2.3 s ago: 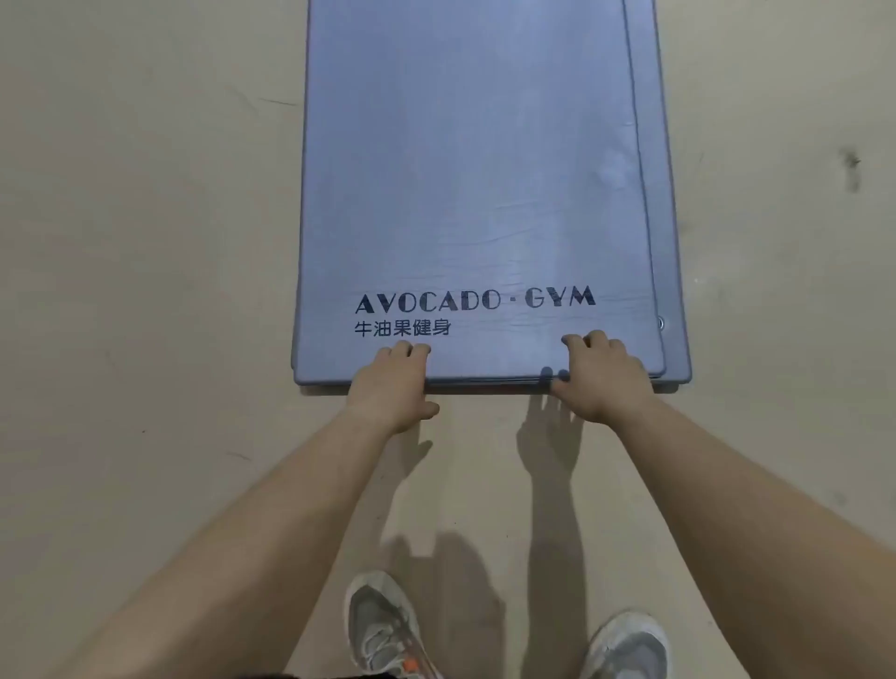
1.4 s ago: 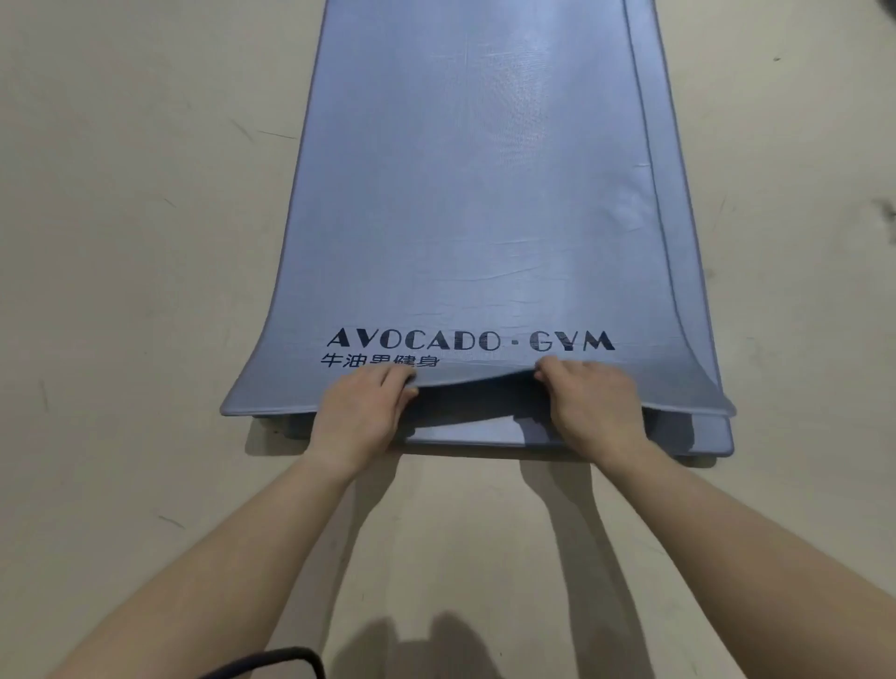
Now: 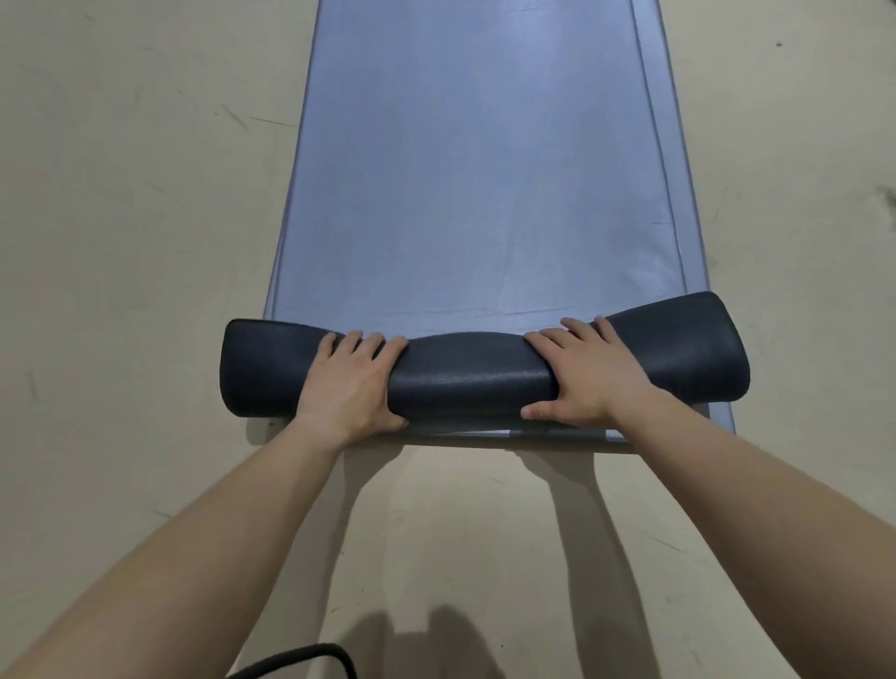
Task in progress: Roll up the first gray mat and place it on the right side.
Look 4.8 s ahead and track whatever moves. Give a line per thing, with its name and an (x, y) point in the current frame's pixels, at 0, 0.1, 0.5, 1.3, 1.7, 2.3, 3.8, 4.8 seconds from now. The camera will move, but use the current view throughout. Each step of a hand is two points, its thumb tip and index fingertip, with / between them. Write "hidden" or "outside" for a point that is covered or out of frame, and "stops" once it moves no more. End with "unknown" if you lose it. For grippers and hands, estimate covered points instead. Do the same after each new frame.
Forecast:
gray exercise mat with black underside: (479, 238) (480, 247) (483, 259) (482, 248) (482, 244) (485, 220) (487, 190) (487, 208)
left hand: (410, 416)/(402, 339) (408, 424)/(406, 359) (410, 454)/(413, 406) (442, 417)/(438, 352) (444, 404)/(417, 323) (435, 410)/(419, 330) (440, 344)/(440, 275) (446, 361)/(444, 307)
right hand: (517, 407)/(525, 333) (523, 425)/(528, 351) (543, 450)/(551, 416) (512, 405)/(515, 334) (527, 395)/(524, 311) (545, 406)/(530, 334) (523, 343)/(517, 267) (519, 384)/(532, 284)

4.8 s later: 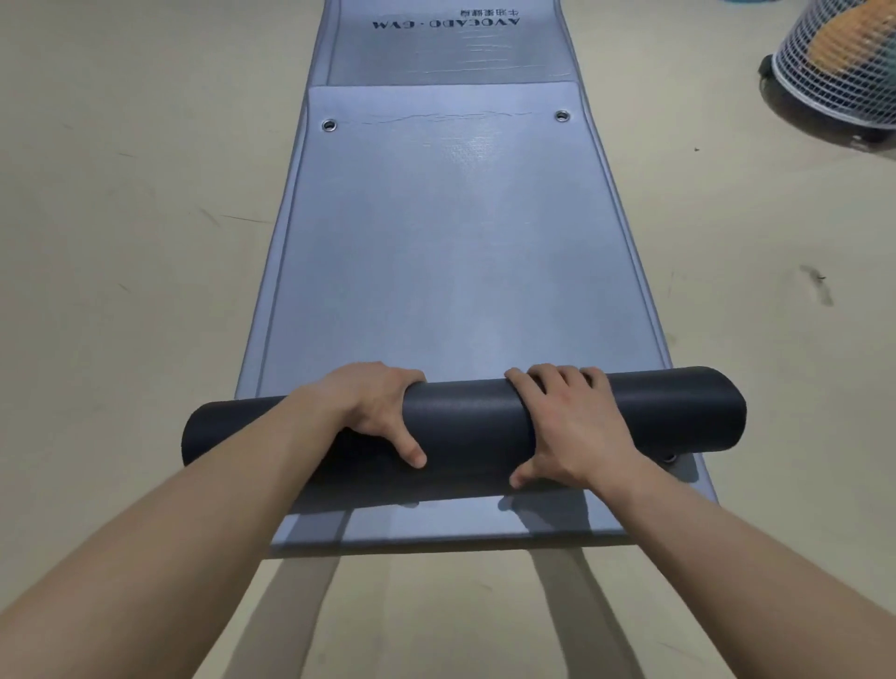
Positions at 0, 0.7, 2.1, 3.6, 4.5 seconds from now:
gray exercise mat with black underside: (459, 308) (458, 295) (483, 298) (476, 310) (487, 301)
left hand: (426, 465)/(421, 402) (417, 435)/(406, 344) (426, 409)/(410, 309) (435, 400)/(417, 294) (448, 370)/(431, 275)
right hand: (503, 484)/(508, 376) (506, 422)/(488, 331) (509, 400)/(515, 293) (495, 380)/(503, 276) (527, 354)/(523, 272)

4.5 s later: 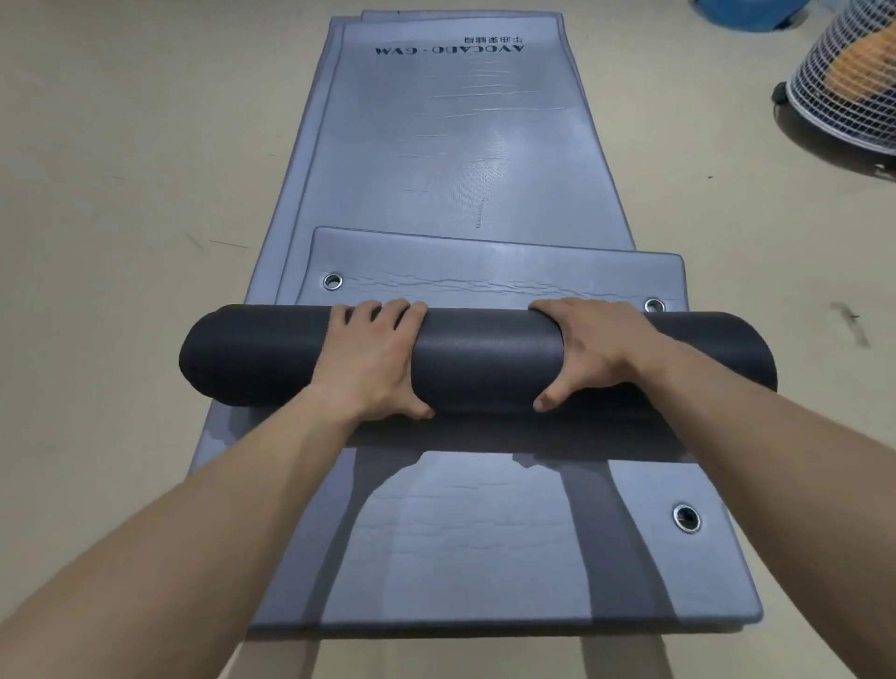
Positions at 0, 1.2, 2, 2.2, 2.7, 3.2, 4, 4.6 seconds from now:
gray exercise mat with black underside: (483, 343) (486, 344) (500, 331) (599, 328) (812, 352) (811, 307) (823, 287) (819, 290)
left hand: (437, 422)/(421, 312) (449, 314)/(419, 271) (456, 254)/(397, 327) (604, 243)/(513, 267) (877, 256)/(772, 248) (856, 220)/(772, 233) (841, 189)/(834, 173) (840, 198)/(835, 182)
right hand: (528, 408)/(525, 310) (507, 349)/(519, 279) (522, 294)/(534, 292) (622, 293)/(644, 296) (872, 300)/(886, 343) (871, 252)/(895, 276) (848, 269)/outside (848, 243)/(882, 264)

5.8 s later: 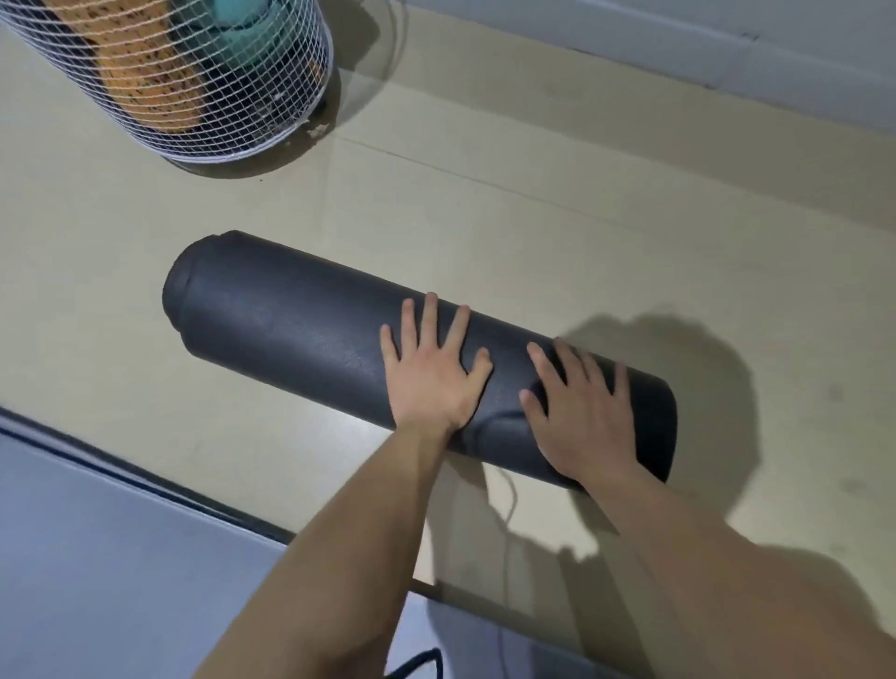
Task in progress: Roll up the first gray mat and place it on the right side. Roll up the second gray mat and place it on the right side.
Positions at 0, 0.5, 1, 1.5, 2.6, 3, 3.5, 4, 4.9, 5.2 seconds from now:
gray exercise mat with black underside: (427, 361) (421, 356) (464, 384) (446, 429) stops
gray exercise mat with black underside: (112, 574) (112, 574) (112, 574) (112, 574) (233, 633) (216, 611) (246, 599) (262, 616) (208, 603) (204, 600)
left hand: (481, 351)/(460, 311) (484, 339)/(465, 303) (488, 475)/(452, 430) outside outside outside outside outside outside outside
right hand: (529, 388)/(543, 344) (557, 380)/(578, 347) (523, 459)/(512, 416) outside outside outside outside outside outside outside

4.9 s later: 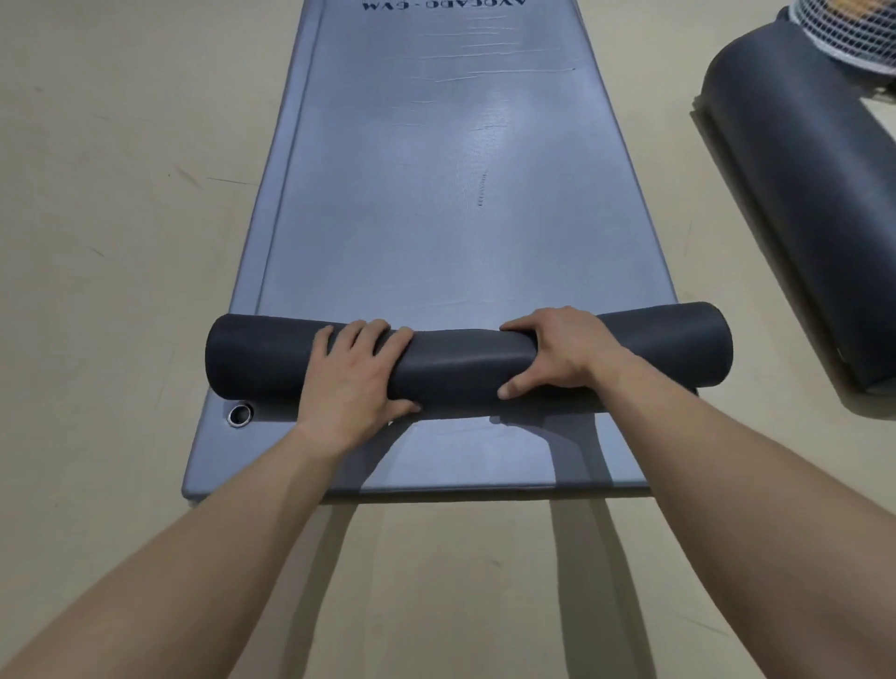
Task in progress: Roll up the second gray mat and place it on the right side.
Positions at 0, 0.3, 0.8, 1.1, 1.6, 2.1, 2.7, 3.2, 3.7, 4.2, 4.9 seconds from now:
gray exercise mat with black underside: (462, 217) (465, 213) (458, 240) (463, 227) (456, 230) (456, 224) (465, 255) (465, 244) (462, 266) (466, 254) (461, 280)
left hand: (419, 407)/(402, 336) (420, 395)/(411, 337) (418, 426)/(407, 371) (434, 409)/(402, 328) (427, 397)/(414, 325) (436, 388)/(428, 295) (436, 432)/(436, 359) (436, 405)/(418, 322) (435, 435)/(423, 368) (425, 411)/(406, 311) (399, 439)/(405, 362)
right hand: (494, 398)/(499, 327) (501, 407)/(515, 335) (487, 445)/(507, 368) (476, 406)/(494, 337) (529, 399)/(527, 336) (511, 402)/(509, 308) (511, 440)/(507, 336) (501, 413)/(514, 309) (506, 448)/(505, 340) (495, 402)/(505, 304) (498, 457)/(503, 338)

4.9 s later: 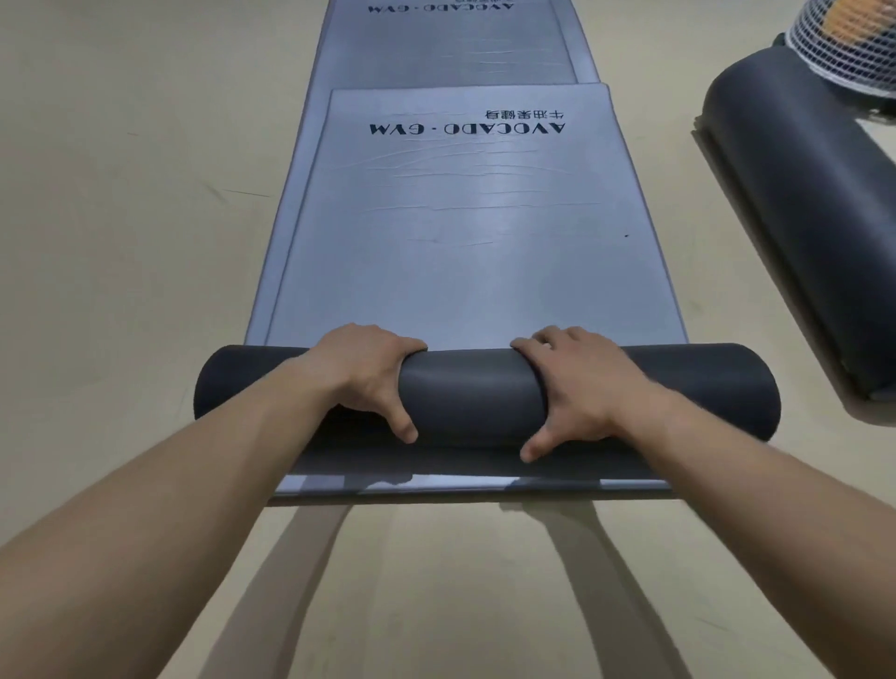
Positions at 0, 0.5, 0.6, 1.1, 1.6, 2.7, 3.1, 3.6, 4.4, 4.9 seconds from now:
gray exercise mat with black underside: (479, 287) (478, 279) (480, 275) (475, 301) (477, 284) (482, 287) (480, 329) (478, 303) (486, 338) (487, 313)
left hand: (420, 438)/(424, 365) (433, 409)/(431, 313) (432, 411)/(427, 310) (437, 418)/(434, 345) (429, 401)/(425, 290) (454, 379)/(429, 288) (457, 405)/(441, 343) (457, 370)/(432, 281) (447, 400)/(425, 316) (443, 383)/(417, 269)
right hand: (516, 456)/(518, 343) (500, 438)/(519, 325) (497, 416)/(512, 317) (499, 450)/(512, 336) (510, 420)/(521, 302) (505, 401)/(516, 287) (510, 428)/(524, 319) (494, 405)/(524, 303) (499, 429)/(509, 312) (506, 375)/(510, 263)

